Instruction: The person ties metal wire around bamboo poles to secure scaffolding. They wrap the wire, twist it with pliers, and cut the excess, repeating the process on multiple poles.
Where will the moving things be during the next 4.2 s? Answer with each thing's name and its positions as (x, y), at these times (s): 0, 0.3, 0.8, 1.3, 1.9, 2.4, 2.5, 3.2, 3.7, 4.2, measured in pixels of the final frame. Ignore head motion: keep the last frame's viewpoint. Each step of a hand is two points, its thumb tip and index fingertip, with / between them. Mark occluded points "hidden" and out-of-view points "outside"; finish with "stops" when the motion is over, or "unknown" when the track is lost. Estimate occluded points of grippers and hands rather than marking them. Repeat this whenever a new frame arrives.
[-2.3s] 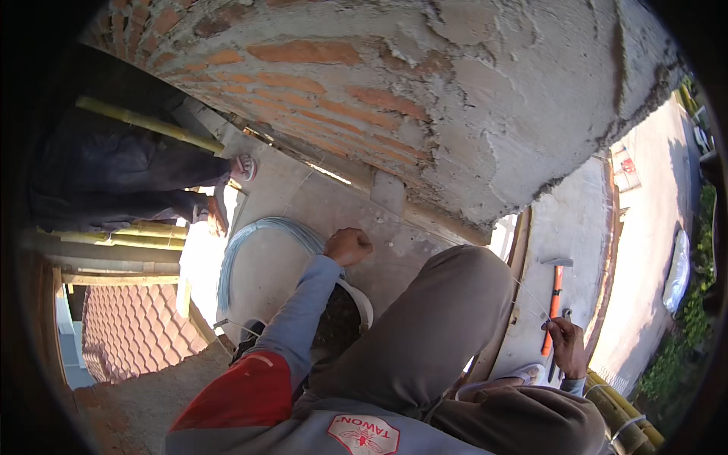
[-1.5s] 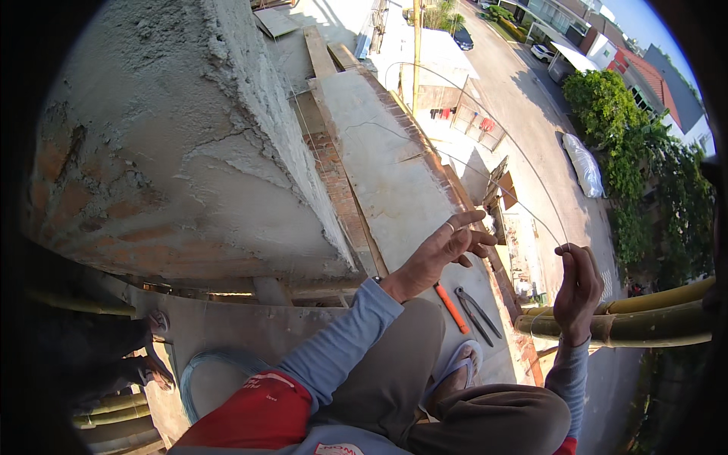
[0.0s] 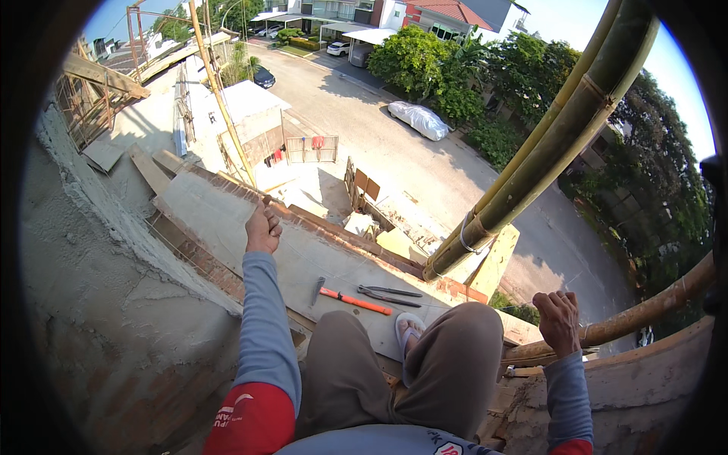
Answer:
length of thin metal wire: (409, 267) (534, 309) (364, 360) (378, 205) (374, 191) (386, 249) (376, 256) (394, 290) (564, 279) (522, 124)
left hand: (261, 198)/(271, 195) (346, 140)/(363, 138) (397, 168)/(392, 167) (368, 179)/(385, 173) (371, 201)/(397, 197) (340, 164)/(356, 166) (318, 147)/(326, 141) (263, 102)/(272, 91) (433, 217)/(448, 217) (479, 121)/(480, 113)
right hand: (539, 303)/(539, 303) (598, 249)/(591, 239) (449, 212)/(450, 191) (401, 238)/(392, 223) (387, 243)/(386, 221) (389, 265)/(378, 291) (389, 300)/(381, 323) (460, 378)/(458, 395) (602, 291)/(591, 250) (559, 191)/(558, 184)

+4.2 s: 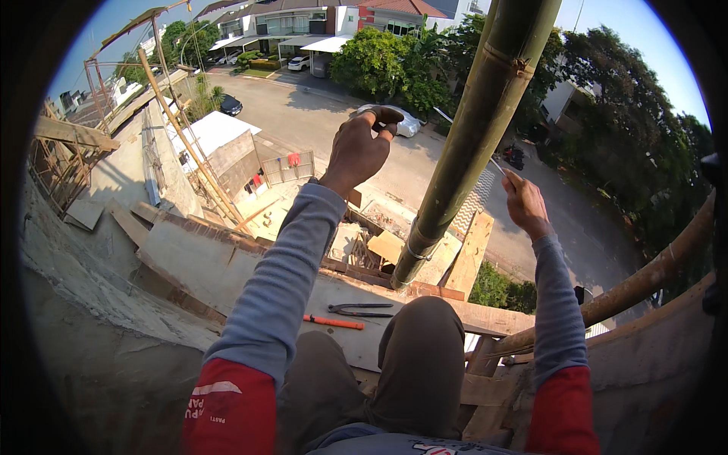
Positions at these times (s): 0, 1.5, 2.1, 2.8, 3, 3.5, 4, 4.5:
length of thin metal wire: (446, 116) (480, 166) (487, 144) (454, 167) (454, 168) (454, 169) (482, 175) (501, 172)
left hand: (392, 128)/(393, 119) (445, 168)/(456, 173) (455, 182)/(467, 183) (483, 174)/(479, 193) (483, 175)/(474, 194) (472, 181)/(460, 189) (460, 160)/(455, 156) (499, 160)/(494, 159)
right hand: (505, 178)/(505, 169) (492, 224)/(478, 211) (524, 202)/(512, 193) (461, 210)/(463, 223) (494, 198)/(508, 191) (486, 185)/(491, 178) (485, 186)/(488, 183) (480, 177)/(489, 199)

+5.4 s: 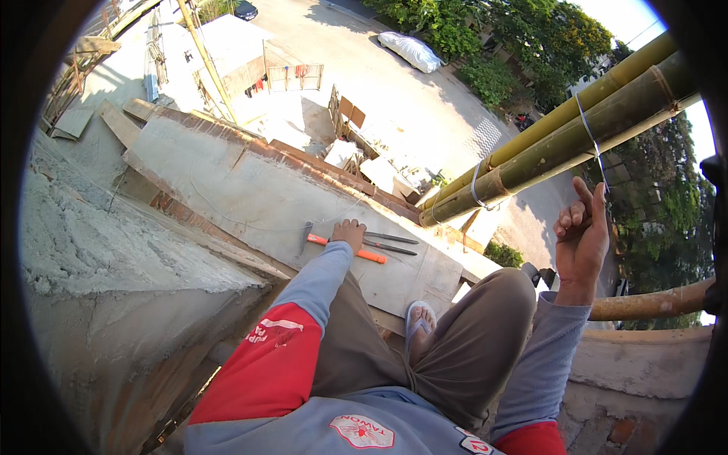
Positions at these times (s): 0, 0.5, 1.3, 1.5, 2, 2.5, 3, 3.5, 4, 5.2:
length of thin metal wire: (589, 127) (571, 127) (559, 149) (557, 166) (560, 157) (565, 164) (559, 155) (546, 152) (560, 143) (555, 171)
black pincer pliers: (381, 241) (403, 246) (566, 226) (579, 234) (587, 237) (592, 246) (602, 244) (577, 235) (600, 237) (620, 242)
left hand: (360, 244)/(362, 228) (395, 233)/(401, 226) (570, 127)/(557, 121) (567, 141)/(555, 130) (585, 166)/(578, 166) (598, 169)/(587, 178) (632, 195)/(630, 233) (598, 210)/(586, 239) (612, 189)/(614, 216) (650, 198)/(624, 214)
right hand: (602, 189)/(574, 181) (411, 264)/(448, 230) (562, 246)/(551, 217) (583, 250)/(565, 226) (596, 241)/(580, 228) (582, 248)/(582, 242) (646, 251)/(614, 246) (577, 309)/(582, 288) (639, 298)/(588, 296) (666, 284)/(648, 275)

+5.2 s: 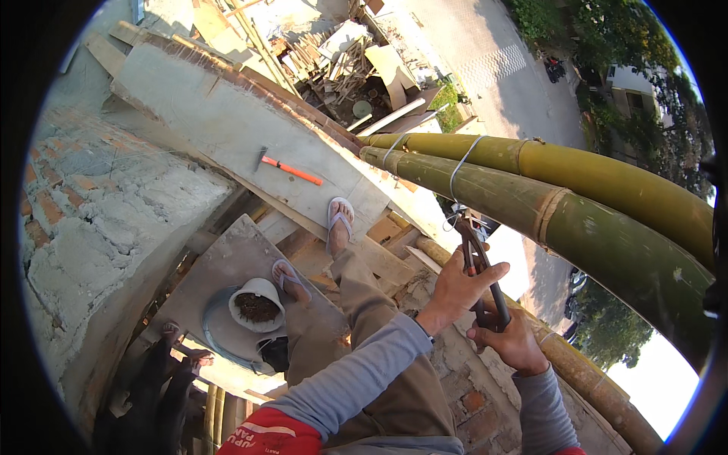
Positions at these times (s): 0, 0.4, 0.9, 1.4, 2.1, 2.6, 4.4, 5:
length of thin metal wire: (453, 180) (455, 180) (451, 169) (449, 167) (450, 169) (447, 166) (453, 173) (453, 174)
black pincer pliers: (480, 267) (439, 256) (428, 248) (428, 290) (429, 260) (436, 249) (429, 262) (429, 259)
left hand: (504, 265)/(487, 254) (466, 248)/(461, 269) (443, 237)/(448, 246) (457, 212)/(459, 217) (447, 250)/(432, 233) (448, 250)/(439, 217) (459, 257)/(439, 271) (457, 254)/(443, 262)
right hand: (470, 333)/(472, 312) (415, 318)/(398, 292) (401, 297)/(395, 280) (401, 344)/(391, 308) (408, 306)/(409, 275) (425, 286)/(428, 248) (387, 312)/(379, 305) (404, 313)/(396, 306)

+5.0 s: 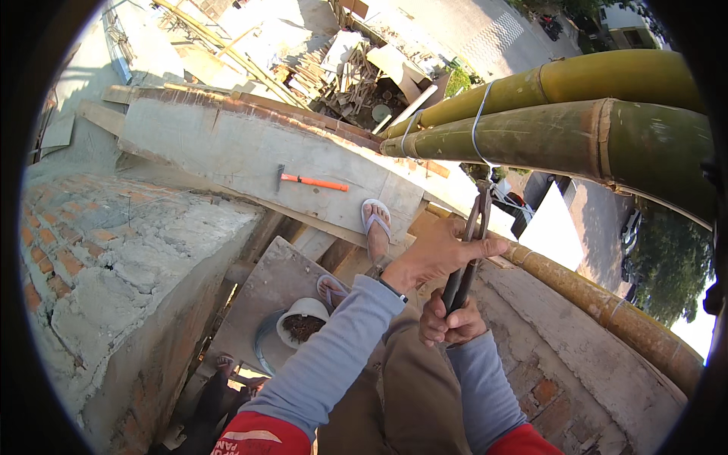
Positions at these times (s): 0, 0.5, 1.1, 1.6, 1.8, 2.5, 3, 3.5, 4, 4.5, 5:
black pincer pliers: (471, 241) (476, 230) (478, 230) (475, 230) (474, 248) (479, 237) (504, 265) (509, 228) (506, 210) (360, 186) (353, 175)
length of thin metal wire: hidden hidden hidden hidden hidden hidden hidden hidden hidden (241, 175) (260, 170)
left hand: (503, 229)/(488, 243) (499, 219)/(480, 240) (510, 222)/(490, 237) (507, 228)/(486, 238) (508, 228)/(499, 242) (514, 238)/(477, 238) (427, 230)/(429, 233) (346, 241)/(353, 242) (319, 270)/(325, 272) (308, 228)/(306, 225) (297, 153)/(294, 156)
right hand: (453, 311)/(443, 305) (445, 298)/(440, 285) (456, 306)/(453, 296) (437, 304)/(437, 293) (459, 316)/(443, 308) (447, 287)/(437, 275) (491, 281)/(495, 272) (533, 206)/(543, 202) (522, 207)/(532, 207) (370, 201)/(382, 191) (362, 189)/(366, 171)

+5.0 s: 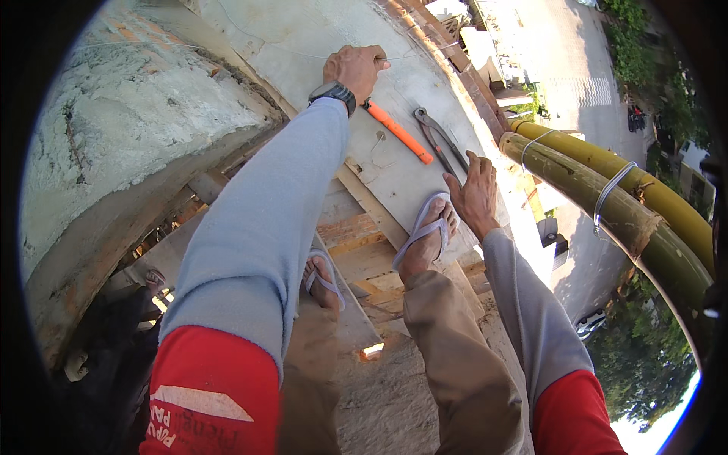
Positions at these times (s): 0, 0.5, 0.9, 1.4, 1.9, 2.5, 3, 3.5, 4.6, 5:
length of thin metal wire: (313, 56) outside hidden hidden hidden hidden hidden hidden hidden hidden
left hand: (388, 63)/(378, 65) outside unknown
right hand: (447, 175)/(466, 154) (357, 226)/(339, 225) unknown

